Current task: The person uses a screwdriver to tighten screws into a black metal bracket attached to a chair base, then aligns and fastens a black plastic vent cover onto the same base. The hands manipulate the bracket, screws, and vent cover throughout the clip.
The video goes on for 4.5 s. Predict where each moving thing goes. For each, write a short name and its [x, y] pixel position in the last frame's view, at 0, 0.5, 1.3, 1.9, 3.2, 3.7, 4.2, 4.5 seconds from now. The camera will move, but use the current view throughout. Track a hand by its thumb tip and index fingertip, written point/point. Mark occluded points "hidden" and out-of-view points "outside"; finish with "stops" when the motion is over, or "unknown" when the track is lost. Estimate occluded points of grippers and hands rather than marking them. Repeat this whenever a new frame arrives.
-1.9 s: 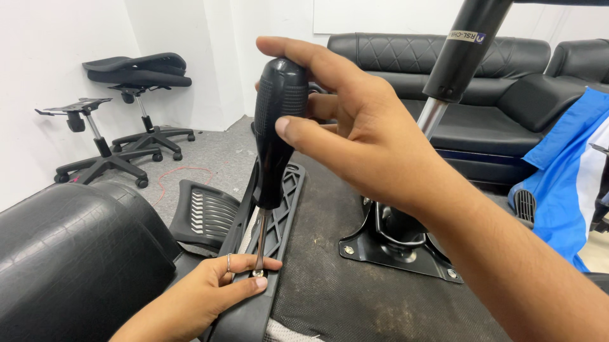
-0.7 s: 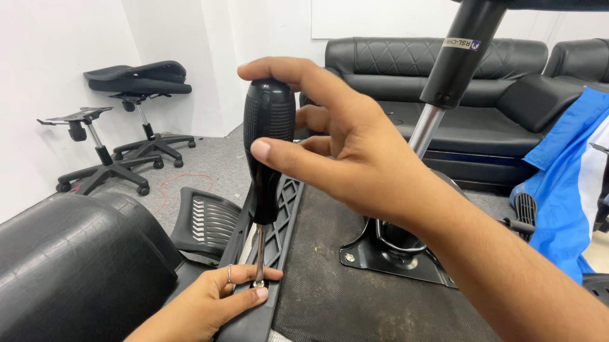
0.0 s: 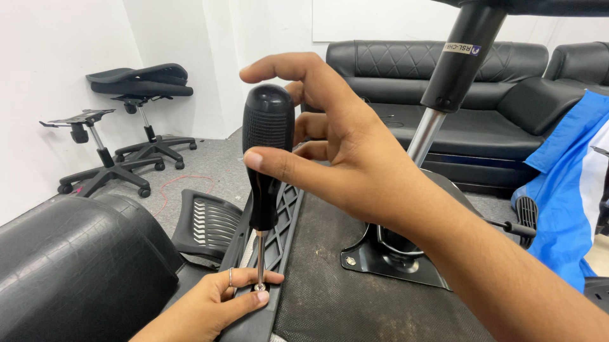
right hand: [256, 163]/[249, 82] [253, 166]/[241, 81] [262, 154]/[246, 74] [252, 163]/[245, 85] [259, 154]/[244, 73] [253, 156]/[237, 77] [254, 161]/[237, 76] [249, 160]/[243, 75]

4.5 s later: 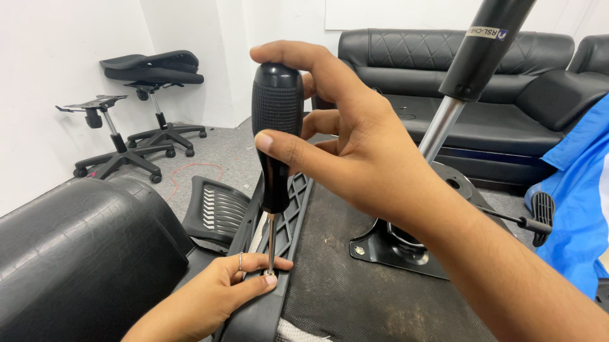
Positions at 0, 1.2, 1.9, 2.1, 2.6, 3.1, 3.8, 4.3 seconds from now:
left hand: [275, 280]/[289, 274] [275, 283]/[292, 276] [273, 286]/[291, 277] [270, 287]/[290, 277] [264, 288]/[287, 276] [264, 288]/[288, 276] [266, 287]/[284, 274] [268, 284]/[278, 272]
right hand: [263, 145]/[258, 55] [262, 157]/[250, 53] [259, 155]/[257, 55] [264, 149]/[254, 57] [266, 151]/[259, 55] [252, 156]/[259, 57] [252, 165]/[254, 65] [260, 157]/[260, 62]

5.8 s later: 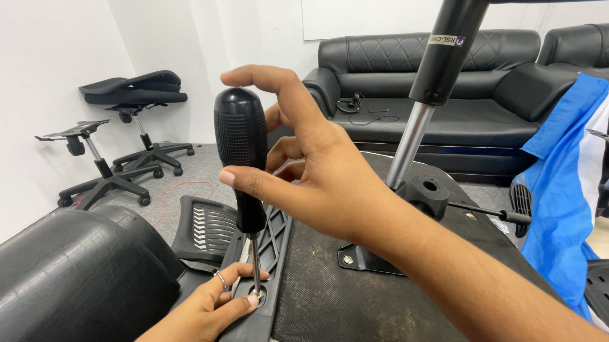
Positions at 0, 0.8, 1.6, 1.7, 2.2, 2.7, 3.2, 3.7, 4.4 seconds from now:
black-handled screwdriver: [247, 188] [252, 194] [273, 180] [272, 182] [276, 186] [288, 188] [274, 185] [263, 191] [266, 190]
right hand: [228, 180]/[235, 76] [236, 185]/[236, 88] [269, 158]/[279, 65] [267, 159]/[278, 69] [259, 157]/[292, 86] [269, 150]/[315, 91] [261, 156]/[295, 92] [241, 163]/[250, 96] [273, 156]/[253, 78]

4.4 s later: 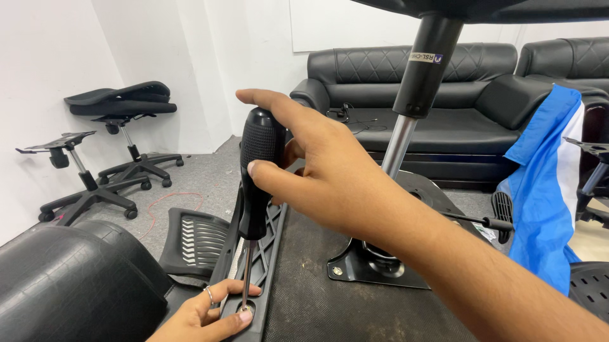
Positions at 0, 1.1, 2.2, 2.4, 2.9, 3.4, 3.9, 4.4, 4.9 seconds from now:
black-handled screwdriver: [256, 202] [242, 207] stops
left hand: [251, 308]/[253, 293] [246, 314]/[258, 296] [245, 311]/[258, 298] [244, 316]/[260, 295] [242, 313]/[256, 295] [242, 314]/[254, 295] [239, 314]/[254, 293] [239, 317]/[255, 294] [242, 319]/[259, 293]
right hand: [262, 169]/[243, 93] [229, 177]/[212, 111] [231, 181]/[217, 109] [227, 183]/[225, 111] [235, 179]/[218, 110] [230, 183]/[219, 108] [233, 191]/[214, 106] [234, 189]/[226, 111] [229, 181]/[215, 109]

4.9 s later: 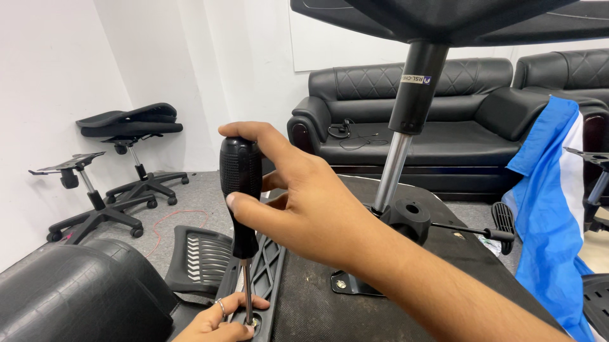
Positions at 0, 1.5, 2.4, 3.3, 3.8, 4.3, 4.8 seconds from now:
left hand: [247, 331]/[263, 305] [252, 327]/[266, 307] [258, 322]/[271, 309] [263, 331]/[265, 306] [260, 329]/[264, 306] [260, 326]/[263, 304] [264, 323]/[266, 302]
right hand: [233, 198]/[219, 132] [208, 210]/[203, 139] [231, 196]/[208, 130] [243, 201]/[226, 131] [236, 206]/[222, 130] [237, 206]/[226, 127] [230, 206]/[228, 122]

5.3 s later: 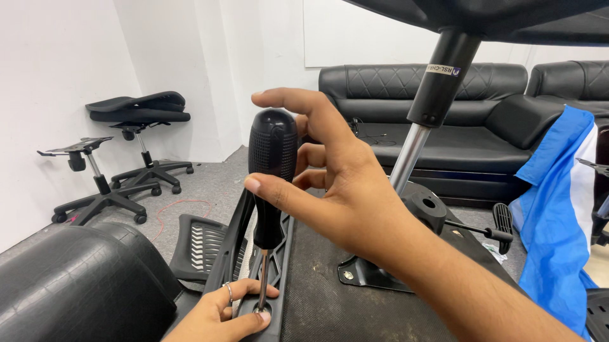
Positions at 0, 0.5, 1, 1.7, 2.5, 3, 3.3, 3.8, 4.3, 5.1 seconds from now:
black-handled screwdriver: [269, 207] [268, 203] [266, 189] [269, 198] [269, 198] [269, 201] [272, 199] [272, 198] [275, 199] [281, 202]
left hand: [268, 314]/[270, 294] [273, 310]/[272, 292] [277, 333]/[277, 288] [278, 318]/[275, 289] [270, 304]/[276, 287] [260, 310]/[273, 287] [253, 310]/[270, 288] [261, 309]/[273, 290] [258, 296]/[271, 292] [268, 311]/[272, 291]
right hand: [255, 186]/[258, 103] [264, 184]/[256, 94] [272, 171]/[265, 91] [263, 178]/[265, 97] [264, 186]/[266, 94] [249, 188]/[264, 100] [268, 176]/[272, 94] [274, 175]/[275, 93] [280, 173]/[278, 91] [271, 178]/[291, 98]

